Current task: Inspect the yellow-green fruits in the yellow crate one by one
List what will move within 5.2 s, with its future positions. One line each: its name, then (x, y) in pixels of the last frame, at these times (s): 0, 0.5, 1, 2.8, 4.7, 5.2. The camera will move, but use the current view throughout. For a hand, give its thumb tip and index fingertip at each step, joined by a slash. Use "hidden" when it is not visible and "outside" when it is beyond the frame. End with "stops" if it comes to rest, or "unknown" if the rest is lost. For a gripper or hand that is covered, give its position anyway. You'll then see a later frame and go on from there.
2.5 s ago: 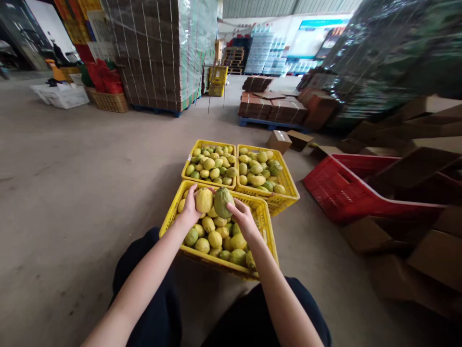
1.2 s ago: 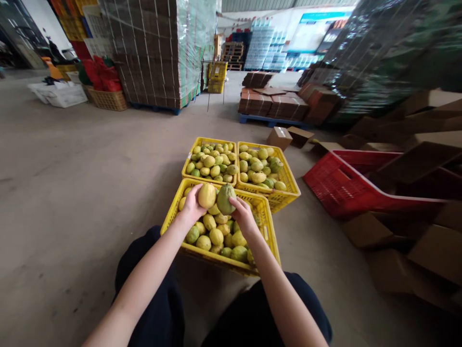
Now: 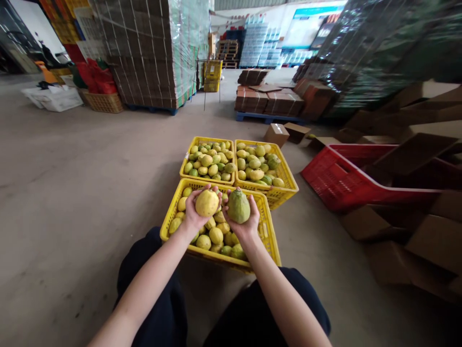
round yellow fruit: (206, 202) (207, 204) (207, 203) (182, 190) hidden hidden
pear-shaped green fruit: (238, 206) (239, 206) (239, 205) (207, 173) stops
left hand: (203, 191)/(209, 182) (204, 191)/(210, 183) (203, 191)/(210, 181) (173, 186)/(176, 180) (195, 217)/(191, 218) (194, 215)/(194, 219)
right hand: (247, 193)/(237, 188) (247, 192)/(237, 188) (247, 192)/(237, 189) (218, 193)/(213, 192) (261, 208)/(262, 202) (251, 209)/(252, 203)

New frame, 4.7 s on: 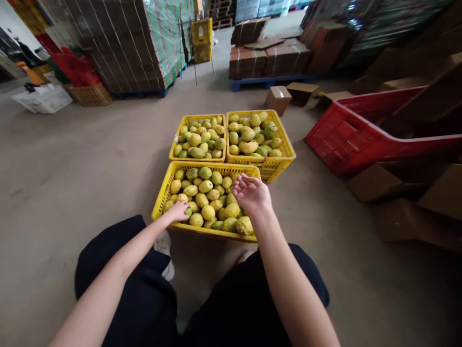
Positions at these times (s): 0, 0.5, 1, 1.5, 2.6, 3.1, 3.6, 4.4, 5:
round green fruit: (187, 211) (186, 214) (218, 193) (242, 186) (225, 177) (204, 177) (198, 170) (188, 176) (199, 169)
wrinkled yellow fruit: hidden hidden hidden hidden (168, 179) (175, 181) (178, 173) (175, 170) (183, 175)
left hand: (185, 197)/(182, 199) (185, 196)/(185, 199) (208, 179)/(209, 172) (205, 206)/(209, 201) (161, 166)/(176, 162) (165, 167)/(175, 163) (165, 159)/(180, 152) (163, 158)/(172, 153) (174, 164)/(180, 162)
right hand: (243, 179)/(244, 173) (233, 182)/(234, 175) (223, 172)/(216, 175) (245, 172)/(245, 173) (234, 177)/(233, 168) (201, 191)/(214, 165) (199, 184)/(208, 160) (190, 187)/(198, 168) (204, 176)/(209, 168)

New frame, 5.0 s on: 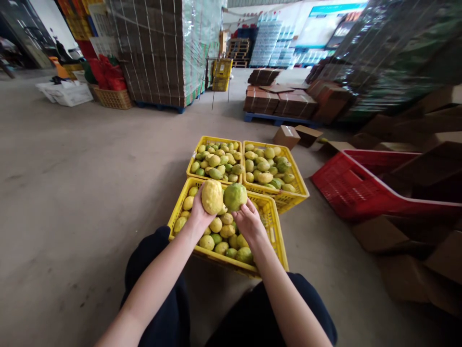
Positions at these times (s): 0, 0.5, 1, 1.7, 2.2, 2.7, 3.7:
round green fruit: (235, 197) (245, 202) (250, 213) (249, 216) (246, 215) (245, 215) (236, 205)
wrinkled yellow fruit: (212, 197) (209, 194) (218, 205) (218, 209) (210, 208) (209, 207) (212, 200)
left hand: (204, 185)/(212, 184) (199, 181)/(211, 183) (214, 185)/(220, 191) (217, 188)/(220, 195) (210, 187)/(211, 194) (210, 188)/(211, 193) (206, 191)/(212, 189)
right hand: (240, 204)/(242, 196) (254, 195)/(244, 192) (257, 197)/(241, 203) (257, 196)/(243, 206) (253, 198)/(240, 204) (251, 198)/(237, 205) (243, 197)/(232, 198)

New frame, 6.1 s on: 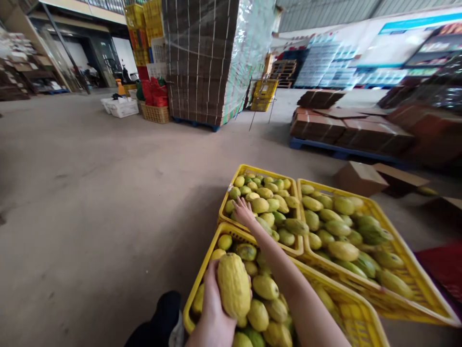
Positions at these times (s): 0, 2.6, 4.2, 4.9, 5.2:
wrinkled yellow fruit: (234, 284) (223, 294) hidden hidden hidden
pale yellow-green fruit: hidden (240, 285) (236, 285) (255, 302) (252, 307)
left hand: (214, 258)/(224, 255) (236, 309)/(227, 289) (244, 289)/(235, 283) (260, 305)/(249, 290) (232, 278)/(258, 296)
right hand: (233, 211)/(229, 204) outside outside outside outside

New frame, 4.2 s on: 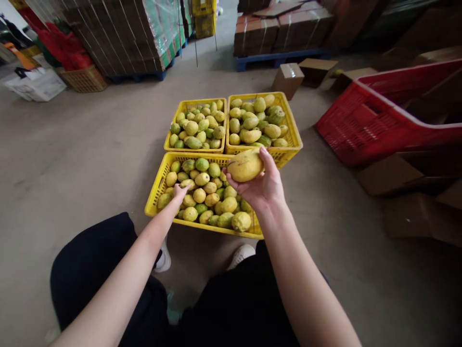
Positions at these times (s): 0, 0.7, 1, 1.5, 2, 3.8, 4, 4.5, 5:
large spotted yellow fruit: (245, 166) (225, 178) (210, 182) (190, 205) (205, 192) (202, 191) stops
pale yellow-green fruit: (187, 185) (188, 182) (159, 170) (157, 186) (177, 195) (172, 193) (171, 193) (174, 192) (176, 197)
left hand: (193, 185)/(187, 185) (190, 182)/(186, 179) (139, 159)/(164, 165) (149, 172)/(154, 173) (171, 176)/(180, 174) (174, 192)/(169, 179) (177, 194)/(169, 179) (174, 192)/(170, 177) (164, 181)/(182, 175)
right hand: (258, 147)/(244, 152) (230, 158)/(221, 165) (212, 159)/(200, 170) (182, 189)/(180, 191) (207, 172)/(200, 177) (199, 190)/(206, 180) (191, 195)/(205, 180) (191, 195)/(204, 181) unknown

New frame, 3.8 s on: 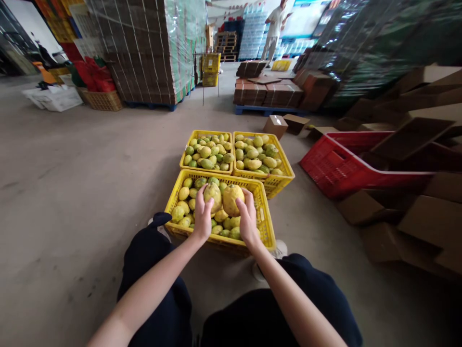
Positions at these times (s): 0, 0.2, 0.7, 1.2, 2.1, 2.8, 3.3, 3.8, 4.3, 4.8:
large spotted yellow fruit: (233, 200) (233, 199) (234, 200) (230, 199) (225, 199) (223, 198) (227, 201) (223, 204) (226, 201) (237, 197)
pale yellow-green fruit: (212, 198) (212, 197) (213, 198) (215, 202) hidden (202, 197) (205, 197) (203, 195) (200, 191) (198, 192)
left hand: (212, 198)/(208, 187) (215, 200)/(209, 186) (212, 197)/(208, 186) (205, 188)/(218, 185) unknown

